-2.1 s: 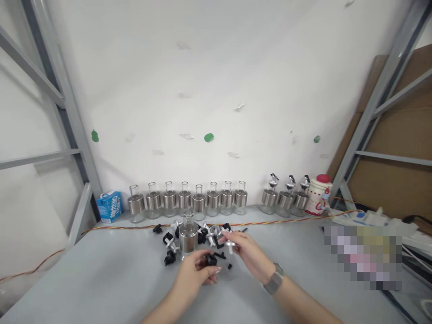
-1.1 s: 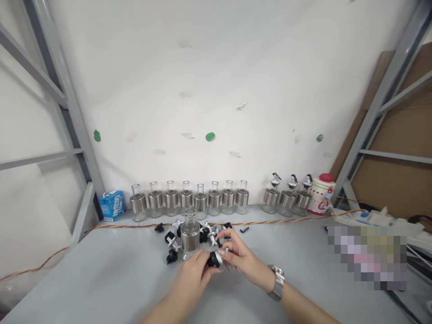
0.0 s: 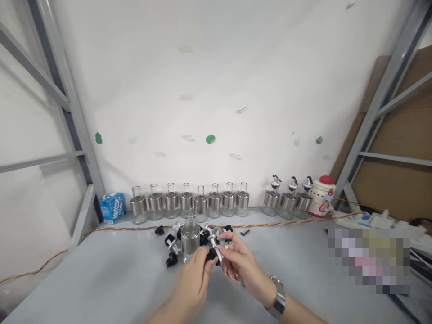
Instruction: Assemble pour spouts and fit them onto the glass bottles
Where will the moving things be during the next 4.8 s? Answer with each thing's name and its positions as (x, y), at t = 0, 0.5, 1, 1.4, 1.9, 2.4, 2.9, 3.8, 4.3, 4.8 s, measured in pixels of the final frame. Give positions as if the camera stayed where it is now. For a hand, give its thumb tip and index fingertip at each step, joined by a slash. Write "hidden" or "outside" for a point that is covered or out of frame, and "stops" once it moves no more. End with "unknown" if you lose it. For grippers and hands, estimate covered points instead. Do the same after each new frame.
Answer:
black rubber stopper: (212, 256) (218, 264) (212, 261) (206, 253) (213, 260) (214, 262) (214, 268) (213, 263) (211, 263) (212, 258)
silver pour spout: (219, 255) (225, 264) (217, 260) (222, 252) (220, 260) (219, 262) (219, 266) (220, 260) (218, 262) (218, 255)
left hand: (210, 259)/(214, 261) (218, 270)/(217, 280) (211, 252)/(213, 268) (204, 244)/(209, 257) (211, 251)/(214, 263) (215, 257)/(216, 263) (216, 258)/(219, 268) (215, 266)/(216, 274) (215, 266)/(215, 276) (212, 265)/(212, 259)
right hand: (221, 243)/(220, 241) (223, 248)/(228, 260) (220, 255)/(222, 269) (228, 250)/(228, 260) (224, 257)/(225, 268) (226, 261)/(223, 270) (223, 261)/(223, 274) (222, 251)/(226, 266) (222, 254)/(223, 270) (224, 250)/(223, 262)

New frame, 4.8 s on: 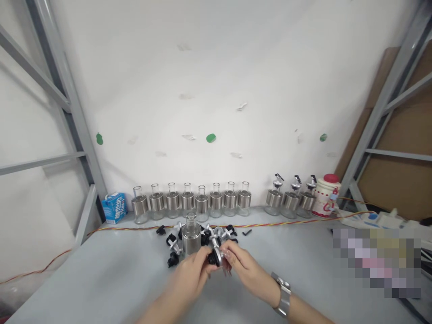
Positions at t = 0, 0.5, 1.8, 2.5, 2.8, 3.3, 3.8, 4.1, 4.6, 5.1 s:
black rubber stopper: (213, 258) (218, 262) (220, 277) (222, 267) (220, 265) (222, 265) (217, 270) (222, 262) (218, 259) (216, 261)
left hand: (213, 265)/(214, 259) (210, 253)/(215, 266) (216, 263)/(217, 280) (225, 273)/(219, 262) (221, 272)/(214, 266) (220, 277)/(212, 272) (206, 264)/(208, 275) (220, 277)/(214, 271) (217, 263)/(220, 258) (217, 257)/(215, 248)
right hand: (225, 250)/(224, 263) (227, 248)/(228, 263) (225, 261)/(225, 254) (233, 250)/(228, 239) (226, 254)/(220, 254) (221, 248)/(218, 261) (223, 257)/(219, 261) (222, 248)/(220, 257) (219, 253)/(212, 246) (234, 258)/(234, 251)

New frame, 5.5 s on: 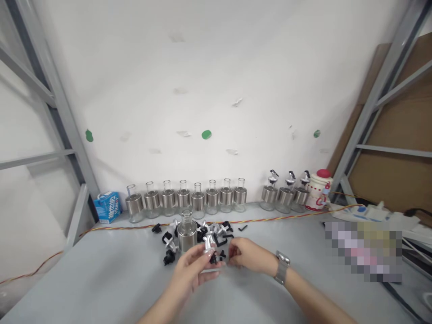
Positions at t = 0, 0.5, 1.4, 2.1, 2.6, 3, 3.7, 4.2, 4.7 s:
black rubber stopper: (213, 257) (204, 264) (212, 290) (211, 288) (210, 290) (210, 291) (210, 290) (210, 289) (200, 280)
silver pour spout: (209, 247) (205, 254) (211, 268) (211, 265) (210, 267) (210, 268) (210, 267) (211, 266) (201, 269)
left hand: (214, 250)/(214, 247) (204, 245)/(216, 254) (225, 279)/(220, 273) (222, 270)/(222, 268) (224, 276)/(219, 272) (224, 277)/(218, 274) (225, 276)/(222, 269) (222, 262)/(219, 272) (206, 252)/(204, 269)
right hand: (232, 263)/(231, 259) (232, 252)/(230, 253) (215, 250)/(215, 252) (214, 254)/(214, 254) (214, 254)/(214, 255) (216, 252)/(216, 252) (214, 255)/(214, 256) (214, 258)/(215, 250) (222, 253)/(219, 246)

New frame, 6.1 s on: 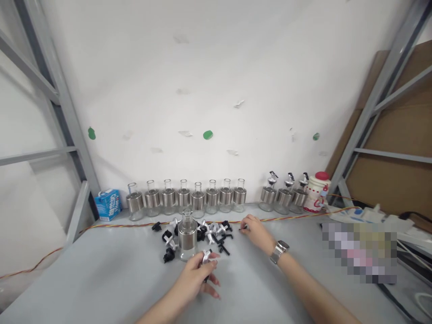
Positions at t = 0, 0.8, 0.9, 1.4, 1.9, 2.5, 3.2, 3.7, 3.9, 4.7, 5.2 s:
black rubber stopper: (206, 277) (203, 274) (203, 274) (202, 271) (200, 268) (203, 271) (206, 274) (207, 283) (207, 284) hidden hidden
silver pour spout: (207, 257) (200, 256) (201, 255) (202, 257) (204, 258) (212, 266) (213, 267) (211, 274) (211, 275) (210, 273) hidden
black spout lever: (242, 228) (235, 226) (233, 227) (220, 244) (217, 257) (217, 264) (219, 264) (214, 271) (214, 271) (212, 270) (211, 267)
left hand: (219, 259)/(218, 258) (214, 253)/(212, 256) (215, 253)/(213, 254) (216, 257)/(207, 257) (218, 260)/(211, 256) (223, 269)/(224, 274) (224, 271)/(220, 269) (223, 274)/(223, 272) (223, 273)/(221, 277) (218, 272)/(220, 275) (215, 268)/(219, 275)
right hand: (243, 231)/(241, 229) (236, 222)/(236, 223) (235, 223)/(235, 223) (222, 239)/(226, 242) (220, 249)/(227, 251) (217, 259)/(218, 253) (224, 253)/(228, 259) (217, 258)/(225, 266) stops

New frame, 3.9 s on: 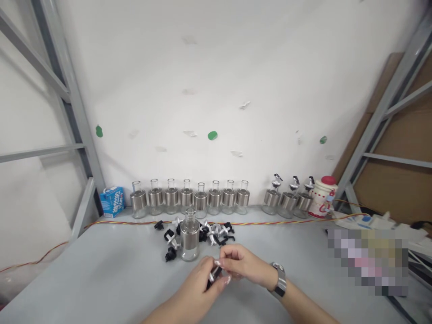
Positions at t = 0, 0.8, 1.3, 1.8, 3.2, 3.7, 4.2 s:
left hand: (225, 275)/(222, 278) (220, 274)/(222, 277) (217, 269)/(221, 276) (219, 268)/(221, 277) (224, 277)/(226, 282) (221, 273)/(225, 278) (221, 269)/(222, 279)
right hand: (220, 261)/(227, 267) (219, 262)/(226, 265) (219, 260)/(224, 266) (220, 259)/(226, 265) (224, 266)/(232, 271) (221, 261)/(228, 267) (221, 261)/(226, 251)

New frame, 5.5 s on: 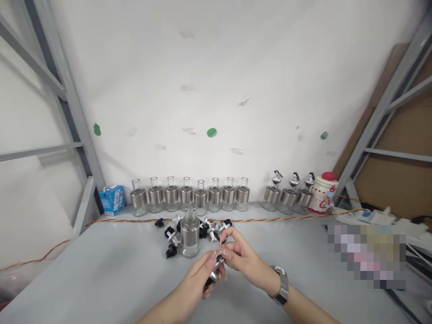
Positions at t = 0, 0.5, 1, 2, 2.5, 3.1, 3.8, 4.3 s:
black rubber stopper: (209, 283) (206, 282) (207, 282) hidden hidden (209, 284) (207, 281) (196, 278)
silver pour spout: (215, 272) (211, 273) (213, 273) (213, 276) (214, 277) (214, 278) (211, 273) (200, 273)
black spout lever: (219, 259) (219, 258) (219, 260) (220, 260) (220, 261) (219, 260) (217, 261) (206, 262)
left hand: (216, 252)/(224, 271) (216, 255)/(221, 270) (212, 248)/(222, 274) (216, 257)/(225, 275) (216, 262)/(224, 277) (220, 267)/(227, 277) (215, 256)/(225, 269) (214, 247)/(203, 273)
right hand: (224, 248)/(224, 243) (223, 251)/(231, 262) (224, 251)/(231, 264) (222, 252)/(226, 267) (220, 253)/(225, 267) (222, 257)/(229, 267) (223, 253)/(230, 265) (220, 249)/(228, 271)

